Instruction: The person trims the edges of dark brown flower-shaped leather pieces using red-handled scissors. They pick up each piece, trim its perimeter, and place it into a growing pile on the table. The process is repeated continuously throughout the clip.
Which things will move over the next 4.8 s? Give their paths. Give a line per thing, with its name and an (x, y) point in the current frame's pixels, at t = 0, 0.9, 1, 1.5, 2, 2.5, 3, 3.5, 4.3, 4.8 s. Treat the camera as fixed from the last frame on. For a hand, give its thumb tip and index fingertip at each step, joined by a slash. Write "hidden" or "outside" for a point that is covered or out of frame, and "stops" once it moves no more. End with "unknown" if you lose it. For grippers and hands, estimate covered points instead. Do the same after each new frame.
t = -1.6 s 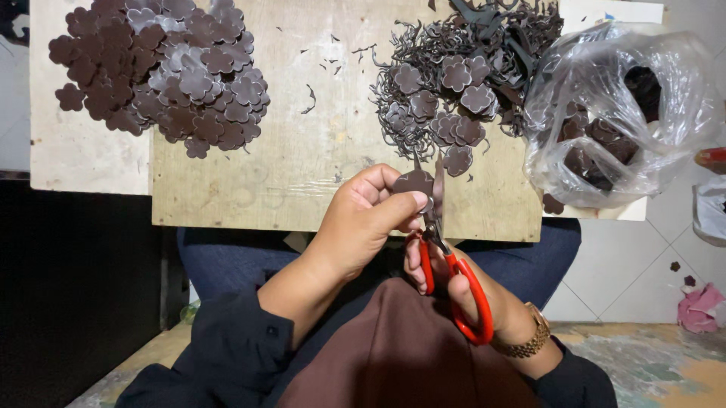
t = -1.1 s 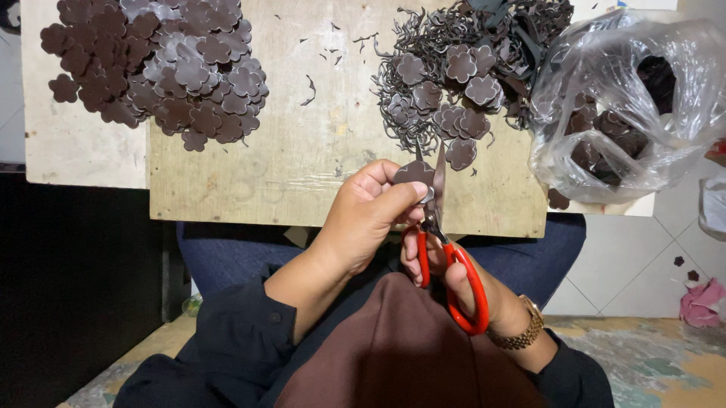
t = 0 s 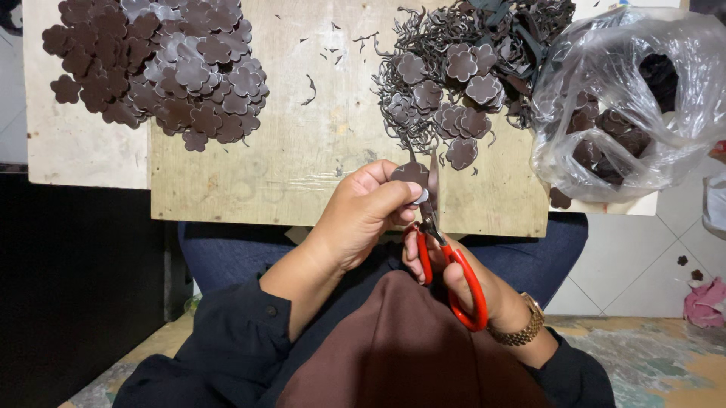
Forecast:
left hand: (415, 186)/(413, 185) (422, 197)/(417, 199) (423, 194)/(416, 198) (416, 185)/(411, 182) (417, 185)/(410, 188) (413, 182)/(413, 176) (417, 183)/(411, 178) (417, 179)/(414, 178) (414, 174)/(413, 177) (408, 173)/(407, 172)
right hand: (458, 271)/(407, 259) (455, 265)/(408, 256) (460, 264)/(412, 262) (457, 263)/(411, 261) (445, 245)/(416, 255) (438, 247)/(416, 251) (449, 254)/(404, 250) (444, 241)/(414, 245) (439, 237)/(422, 246) (438, 240)/(424, 250)

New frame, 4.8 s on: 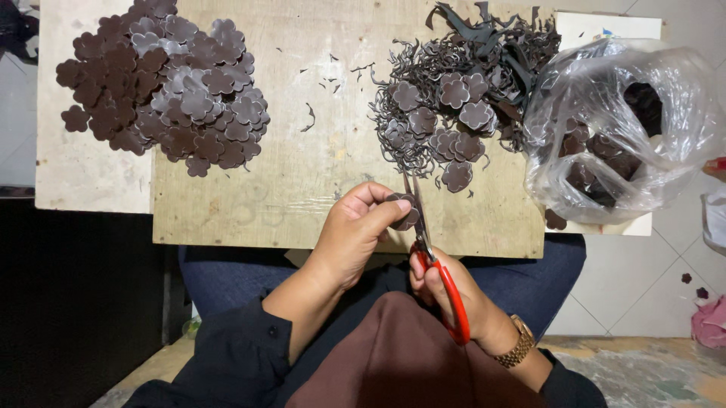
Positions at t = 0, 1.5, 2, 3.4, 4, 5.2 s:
dark brown leather flower piece: (402, 211) (398, 210) (393, 208) (394, 202) (393, 196) (399, 200)
left hand: (401, 204)/(400, 202) (403, 205)/(400, 202) (399, 203)/(398, 200) (404, 206)/(398, 197) (400, 201)/(392, 190) (400, 204)/(390, 190)

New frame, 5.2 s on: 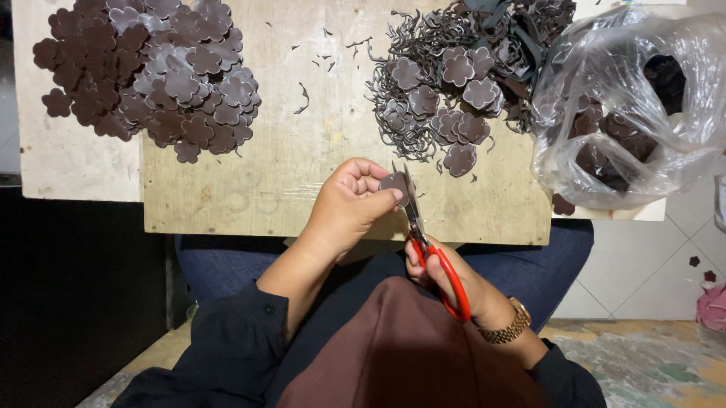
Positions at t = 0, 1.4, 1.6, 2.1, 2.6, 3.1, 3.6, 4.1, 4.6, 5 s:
red-handled scissors: (421, 237) (429, 235) (429, 235) (428, 232) (426, 232) (425, 231) (421, 205) (403, 176) stops
dark brown leather flower piece: (395, 188) (413, 205) (413, 205) (411, 201) (404, 196) (393, 187) (340, 144) stops
left hand: (395, 193)/(385, 177) (416, 209)/(405, 211) (417, 206)/(407, 209) (414, 204)/(409, 204) (401, 196)/(400, 196) (393, 192)/(394, 187) (347, 173)/(318, 134) (346, 142)/(301, 99) (356, 101)/(297, 45) (357, 84)/(304, 35)
right hand: (430, 258)/(412, 264) (443, 257)/(410, 256) (440, 256)/(413, 259) (437, 247)/(421, 260) (434, 248)/(420, 259) (424, 247)/(419, 259) (418, 233)/(436, 215) (400, 202)/(421, 187) (429, 127)/(470, 78) (422, 116)/(462, 73)

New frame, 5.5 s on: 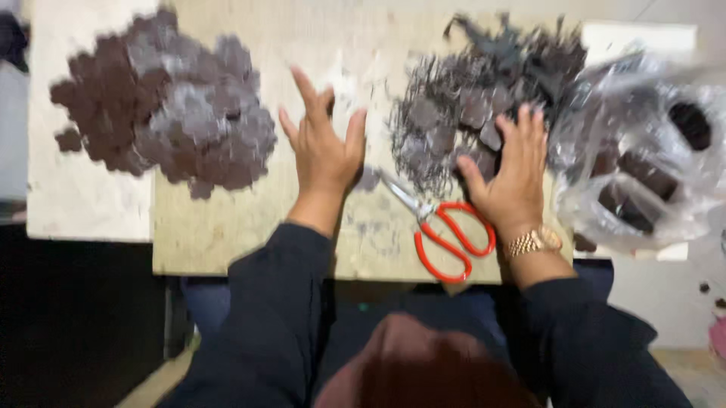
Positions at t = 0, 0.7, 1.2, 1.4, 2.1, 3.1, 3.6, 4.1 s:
left hand: (365, 116)/(296, 72) (384, 150)/(351, 98) (384, 147)/(355, 101) (385, 147)/(355, 101) (383, 147)/(356, 102) (381, 146)/(356, 102) (372, 131)/(357, 106) (375, 135)/(357, 105)
right hand: (460, 157)/(502, 117) (466, 162)/(502, 129) (470, 163)/(503, 132) (471, 162)/(503, 132) (472, 161)/(503, 133) stops

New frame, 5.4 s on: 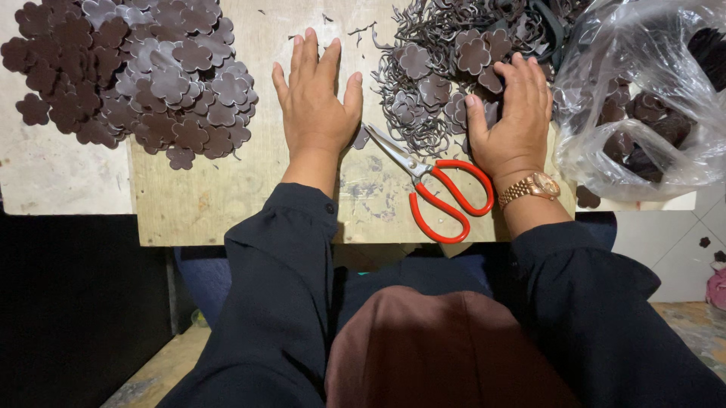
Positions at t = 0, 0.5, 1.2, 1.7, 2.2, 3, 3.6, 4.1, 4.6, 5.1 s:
red-handled scissors: (422, 172) (422, 172) (422, 172) (422, 172) (422, 172) (422, 172) (422, 172) (422, 172) (445, 175) (460, 183)
dark brown leather flower piece: (358, 137) (358, 137) (358, 137) (358, 137) (358, 137) (358, 137) (358, 137) (358, 137) (373, 132) (386, 141)
left hand: (356, 79)/(336, 44) (355, 78)/(335, 44) (355, 79)/(335, 44) (355, 80)/(334, 45) (356, 82)/(337, 49) (360, 80)/(342, 47) (369, 77)/(345, 46) (353, 74)/(347, 51) (378, 141)/(362, 122) (383, 147)/(376, 133)
right hand: (472, 100)/(498, 66) (470, 100)/(497, 67) (470, 100)/(496, 68) (470, 102)/(496, 68) (470, 100)/(500, 65) (476, 102)/(501, 68) (487, 99)/(510, 69) (489, 103)/(518, 67) (476, 187)/(495, 165) (475, 228)/(492, 192)

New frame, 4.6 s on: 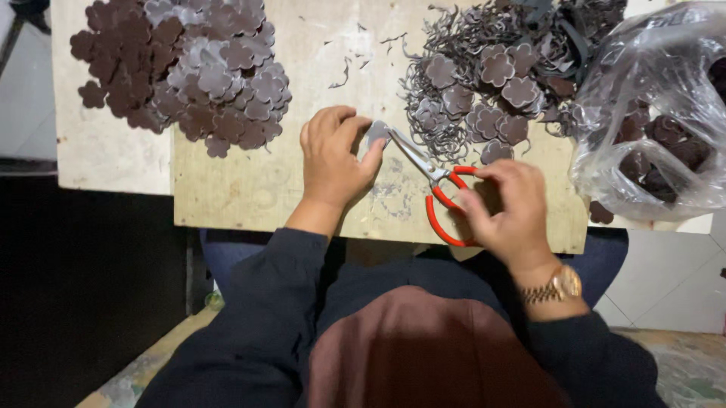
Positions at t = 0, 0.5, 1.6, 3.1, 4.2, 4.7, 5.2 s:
red-handled scissors: (439, 177) (453, 186) (479, 206) (544, 190) (559, 200) (557, 199) (546, 211)
dark brown leather flower piece: (377, 134) (389, 143) (438, 162) (472, 211) (482, 214) (473, 218) (460, 206)
left hand: (381, 142)/(366, 124) (385, 148)/(379, 135) (435, 171)/(433, 162) (449, 216)/(456, 184) (471, 224)/(469, 205) (433, 224)/(460, 187) (451, 211)/(447, 196)
right hand: (467, 190)/(485, 171) (465, 228)/(483, 196) (472, 232)/(461, 220) (488, 225)/(502, 209) (516, 219)/(513, 218) (500, 226)/(518, 215) (536, 240)/(502, 222)

